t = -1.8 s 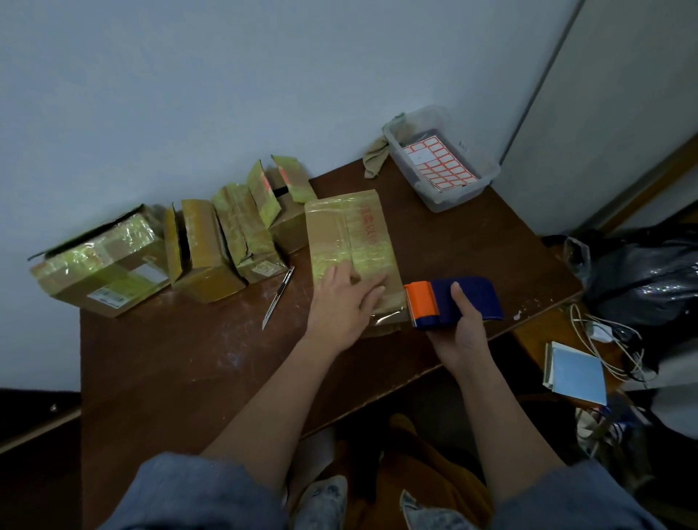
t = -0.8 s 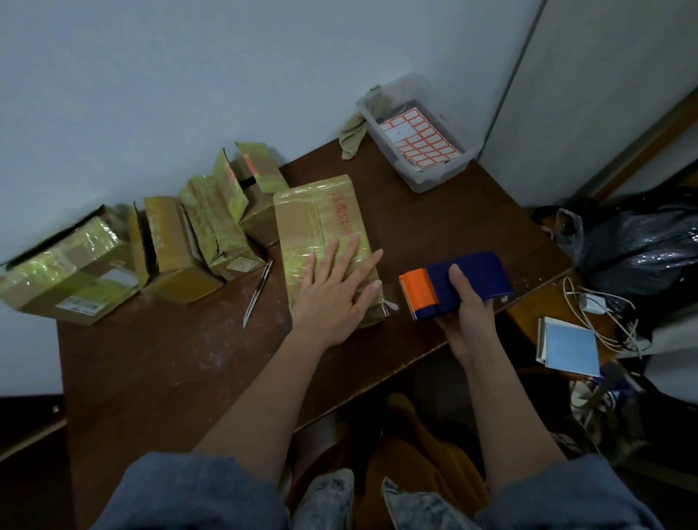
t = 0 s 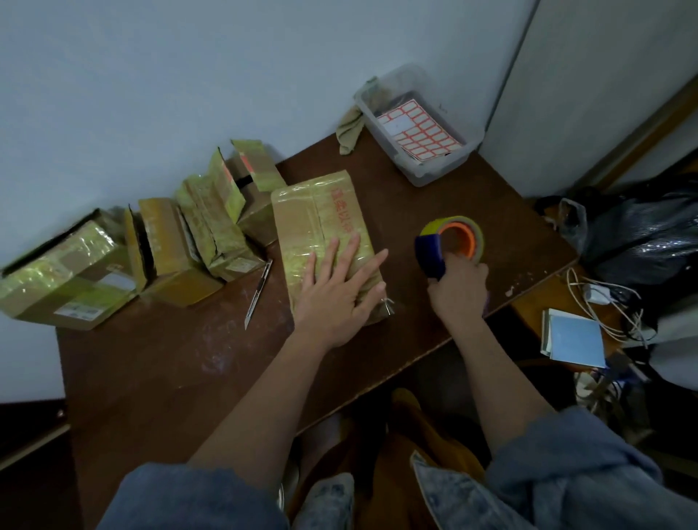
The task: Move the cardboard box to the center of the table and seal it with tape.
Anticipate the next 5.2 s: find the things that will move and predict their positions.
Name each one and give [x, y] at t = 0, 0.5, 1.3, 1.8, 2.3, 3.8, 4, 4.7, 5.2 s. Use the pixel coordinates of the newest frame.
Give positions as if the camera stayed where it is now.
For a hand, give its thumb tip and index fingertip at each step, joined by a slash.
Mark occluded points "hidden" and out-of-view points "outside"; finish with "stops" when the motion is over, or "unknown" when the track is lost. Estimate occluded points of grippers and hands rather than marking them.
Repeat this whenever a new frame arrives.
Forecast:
blue and orange tape dispenser: [449, 251] [440, 276] [443, 287] [443, 288] [442, 287] [436, 289] stops
left hand: [379, 283]/[382, 246] [379, 283]/[381, 246] [439, 340]/[450, 300] [464, 319]/[458, 307] [468, 311]/[453, 314] [285, 292]/[303, 297] [286, 292]/[301, 295] [291, 292]/[305, 302] [285, 292]/[284, 296]
right hand: [435, 276]/[441, 262] [414, 289]/[424, 266] [453, 267]/[459, 269] [471, 265]/[462, 265] [483, 272]/[473, 272] [389, 277]/[389, 290] [391, 276]/[395, 291] [387, 279]/[379, 296] [407, 268]/[397, 271]

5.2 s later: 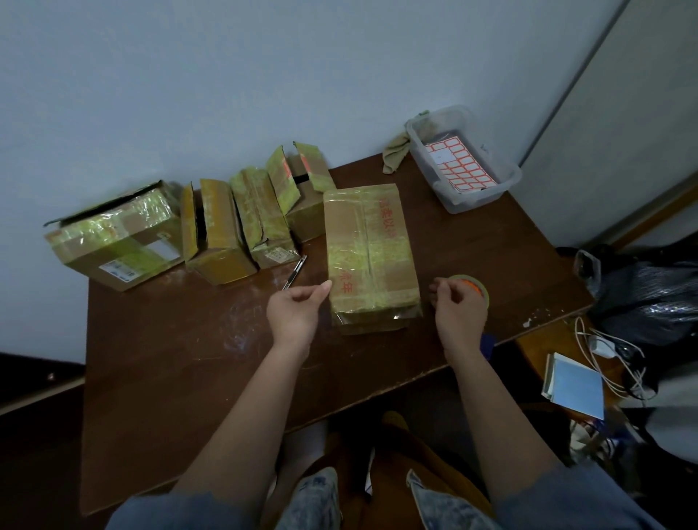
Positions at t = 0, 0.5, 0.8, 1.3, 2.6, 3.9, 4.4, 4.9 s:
left hand: [329, 281]/[327, 284] [351, 301]/[337, 272] [365, 311]/[353, 284] [361, 319]/[353, 292] [328, 268]/[316, 249] [337, 282]/[327, 258] [358, 263]/[341, 272] [337, 265]/[341, 281]
right hand: [443, 279]/[432, 280] [389, 292]/[411, 256] [372, 306]/[392, 265] [378, 313]/[394, 279] [424, 240]/[426, 238] [413, 268]/[413, 248] [370, 258]/[404, 257] [398, 256]/[401, 263]

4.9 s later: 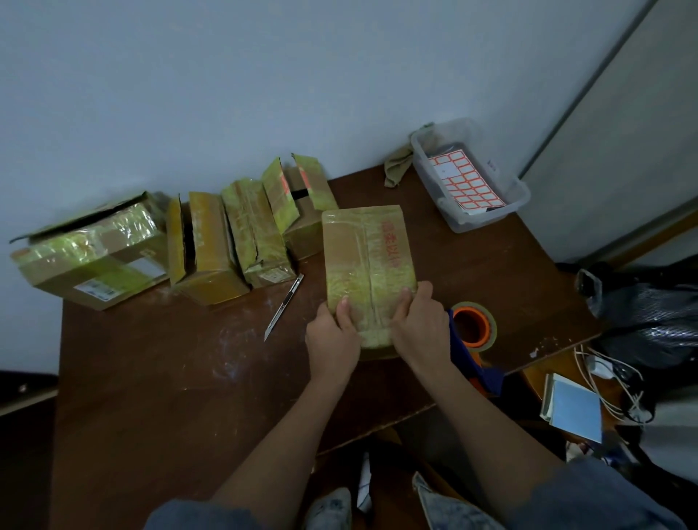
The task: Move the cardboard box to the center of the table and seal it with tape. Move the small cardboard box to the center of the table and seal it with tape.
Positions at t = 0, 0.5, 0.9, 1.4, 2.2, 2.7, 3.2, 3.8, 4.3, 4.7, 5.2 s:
large cardboard box with red print: [370, 275] [372, 296] [360, 296] [331, 310] [338, 315] [361, 306] [433, 216] [394, 202] [397, 174] stops
left hand: [340, 296]/[343, 312] [318, 283]/[316, 307] [331, 322]/[291, 325] [257, 306]/[250, 295] [249, 333]/[256, 308] [253, 291]/[267, 280] [339, 200]/[333, 205] [404, 224]/[374, 214] [366, 215]/[361, 187] [281, 262]/[295, 241] [264, 294]/[277, 276]
right hand: [405, 287]/[408, 295] [398, 315]/[398, 335] [420, 253]/[432, 231] [390, 270]/[400, 298] [407, 289]/[396, 277] [425, 281]/[452, 266] [518, 222]/[544, 213] [433, 215]/[450, 211] [430, 215]/[452, 200] [331, 222]/[339, 199] [339, 207]/[342, 192]

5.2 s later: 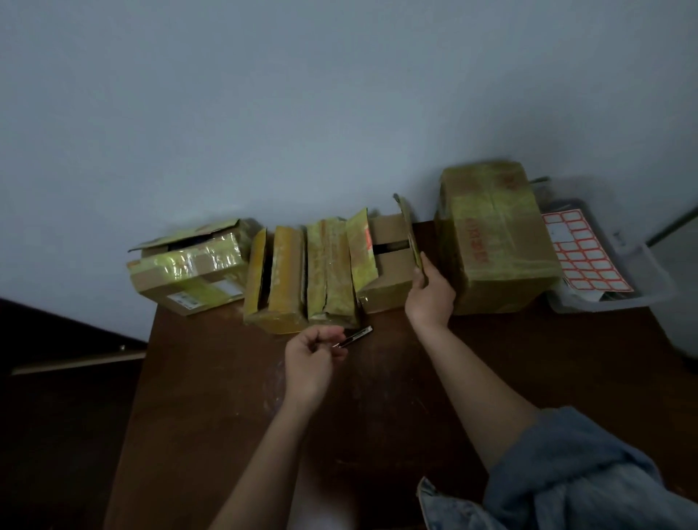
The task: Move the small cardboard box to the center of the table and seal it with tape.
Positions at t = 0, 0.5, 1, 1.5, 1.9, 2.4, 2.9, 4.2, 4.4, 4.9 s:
blue and orange tape dispenser: [553, 461] [553, 461] [553, 461] [553, 461] [553, 461] [553, 461] [553, 445] [514, 412] [489, 408] [478, 408]
small cardboard box with red tape mark: [385, 259] [427, 321] [433, 401] [420, 422] [418, 423] [418, 421] [412, 435] [421, 437] stops
narrow taped cardboard box with white label: [330, 273] [345, 296] [351, 295] [350, 301] stops
silver utility knife: [349, 340] [337, 372] [326, 380] stops
left hand: [325, 349]/[342, 335] [364, 336]/[357, 314] [379, 343]/[373, 311] [394, 431]/[378, 370] [389, 402]/[380, 395] [405, 410]/[389, 368] [492, 452]/[478, 396] [439, 425]/[448, 415] [431, 428]/[444, 427] [415, 436]/[432, 432]
right hand: [421, 269]/[426, 251] [470, 346]/[476, 326] [503, 431]/[489, 430] [460, 412]/[454, 388] [467, 430]/[459, 388] [458, 429]/[459, 384] [521, 453]/[552, 437] [542, 406]/[530, 404] [512, 403]/[501, 401] [494, 405]/[486, 388]

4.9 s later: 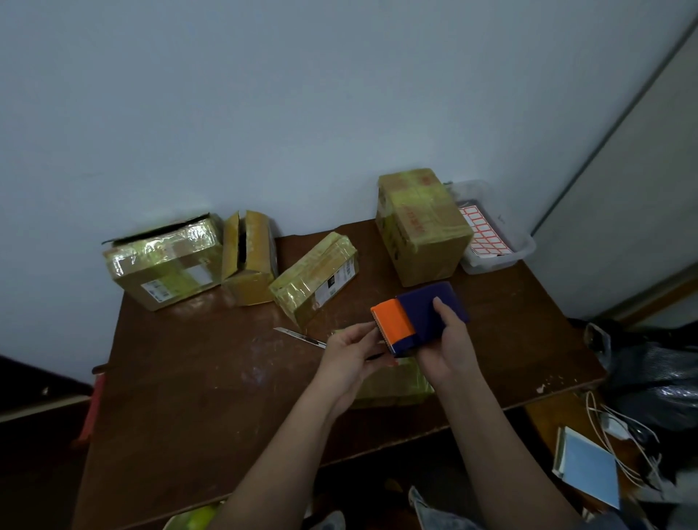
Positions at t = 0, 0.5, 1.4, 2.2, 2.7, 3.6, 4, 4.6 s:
blue and orange tape dispenser: [420, 318] [414, 326] [408, 332] [427, 327] [423, 333] [408, 338] [404, 338] [399, 340]
left hand: [379, 331]/[390, 330] [367, 331]/[372, 334] [355, 339]/[353, 342] [327, 334]/[319, 333] [328, 349]/[316, 338] [326, 366]/[315, 351] [327, 370]/[317, 355] [326, 381]/[318, 371]
right hand: [428, 299]/[422, 296] [429, 308]/[421, 300] [419, 309]/[421, 296] [436, 307]/[438, 294] [413, 326]/[430, 308] [408, 324]/[418, 316] [401, 323]/[412, 313] [392, 330]/[404, 317]

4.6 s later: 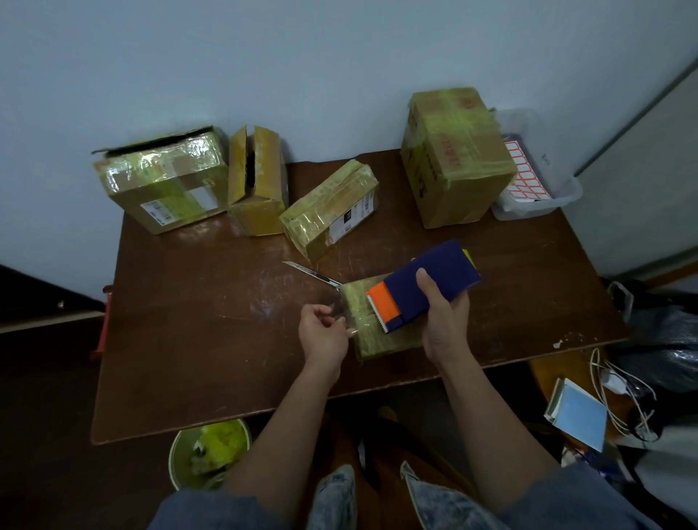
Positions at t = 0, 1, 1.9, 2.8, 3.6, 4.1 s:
blue and orange tape dispenser: [424, 285] [421, 285] [424, 287] [468, 294] [495, 294] [500, 295]
small cardboard box with red tape mark: [380, 321] [381, 320] [393, 322] [404, 317] [416, 312] [416, 311]
left hand: [337, 320]/[330, 310] [360, 336]/[322, 293] [378, 334]/[358, 274] [381, 331]/[364, 281] stops
right hand: [416, 273]/[430, 261] [407, 274]/[424, 261] [416, 273]/[430, 265] [466, 276]/[489, 270] [494, 279]/[514, 272] [500, 280]/[522, 275]

